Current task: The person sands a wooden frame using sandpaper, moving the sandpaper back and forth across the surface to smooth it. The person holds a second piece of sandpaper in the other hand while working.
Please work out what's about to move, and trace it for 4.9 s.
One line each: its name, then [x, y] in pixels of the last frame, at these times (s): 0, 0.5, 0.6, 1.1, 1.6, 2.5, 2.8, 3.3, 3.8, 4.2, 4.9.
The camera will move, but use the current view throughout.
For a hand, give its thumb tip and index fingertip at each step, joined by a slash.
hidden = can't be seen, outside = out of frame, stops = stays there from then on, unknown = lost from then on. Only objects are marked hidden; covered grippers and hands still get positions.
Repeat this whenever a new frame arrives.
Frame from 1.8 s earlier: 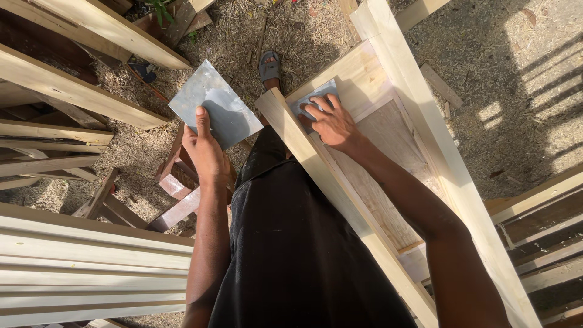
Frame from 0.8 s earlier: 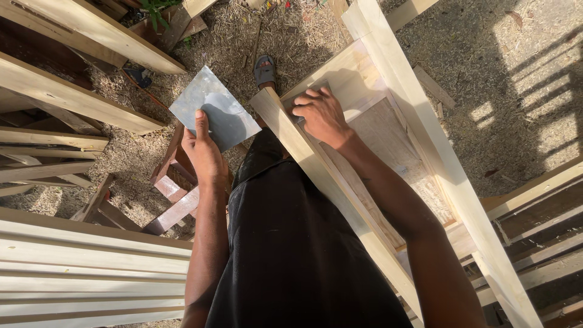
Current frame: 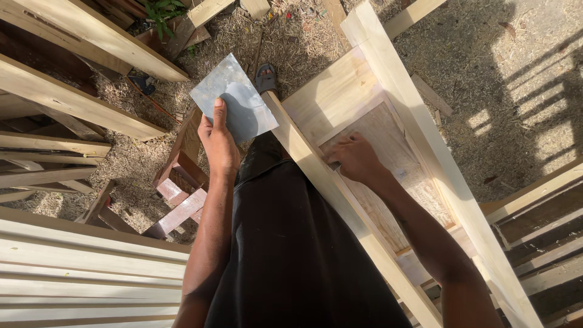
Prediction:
larger grey metal scraper sheet: [234, 98] [292, 88] [310, 88] [377, 103] [392, 90] [466, 182] [507, 191] [514, 187] [525, 197] [522, 203] [531, 222]
smaller grey metal scraper sheet: [332, 163] [356, 143] [361, 150] [402, 185] [512, 240] outside outside outside outside outside [515, 321]
left hand: [216, 100]/[224, 99] [275, 97]/[288, 96] [290, 96]/[305, 93] [350, 123]/[386, 132] [358, 131]/[396, 126] [419, 214]/[437, 215] [461, 219]/[465, 221] [468, 217]/[487, 205] [548, 170]/[546, 175] [523, 206]/[497, 226] [494, 239]/[488, 244]
right hand: [343, 160]/[331, 162] [359, 153]/[365, 140] [361, 156]/[371, 144] [382, 184]/[404, 181] [445, 213]/[537, 254] outside outside outside outside [480, 323]/outside [464, 307]/outside

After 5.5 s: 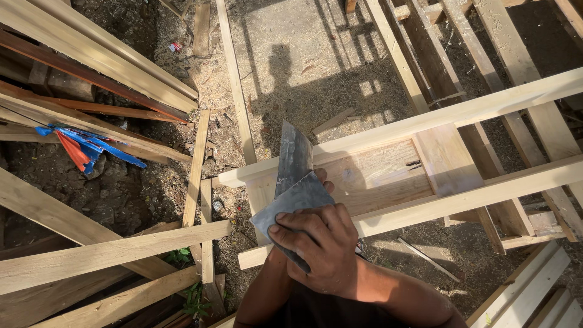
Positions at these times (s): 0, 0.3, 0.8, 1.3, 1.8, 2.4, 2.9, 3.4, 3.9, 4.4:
larger grey metal scraper sheet: [293, 159] [292, 167] [303, 184] [373, 191] [386, 186] [380, 185] [418, 222] [457, 239] [455, 241] [437, 240]
smaller grey metal scraper sheet: [293, 212] [294, 213] [398, 133] [431, 136] [449, 140] [431, 150] [456, 235] [465, 266] [439, 315] [471, 307]
left hand: [297, 189]/[311, 189] [297, 188]/[310, 186] [287, 172]/[294, 165] [370, 179]/[368, 166] [383, 184]/[384, 176] [379, 182]/[382, 171] [423, 218]/[429, 210] [456, 245]/[466, 240] [445, 234]/[450, 231] [431, 223]/[426, 223]
right hand: [282, 239]/[277, 228] [291, 235]/[283, 225] [405, 136]/[417, 115] [440, 110]/[470, 104] [462, 113]/[487, 111] [440, 124]/[460, 121] [473, 214]/[494, 228] [485, 260]/[490, 281] [451, 313]/[478, 326] [479, 310]/[485, 311]

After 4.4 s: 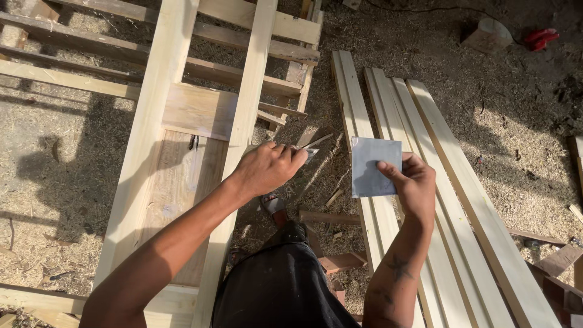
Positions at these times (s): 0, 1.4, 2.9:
larger grey metal scraper sheet: [309, 153] [265, 166] [325, 141]
smaller grey metal scraper sheet: [376, 167] [370, 141] [331, 163]
left hand: [292, 147]/[290, 152] [267, 167]/[272, 161] [308, 149]/[313, 142]
right hand: [381, 164]/[386, 158] [374, 137]/[376, 135] [340, 171]/[340, 166]

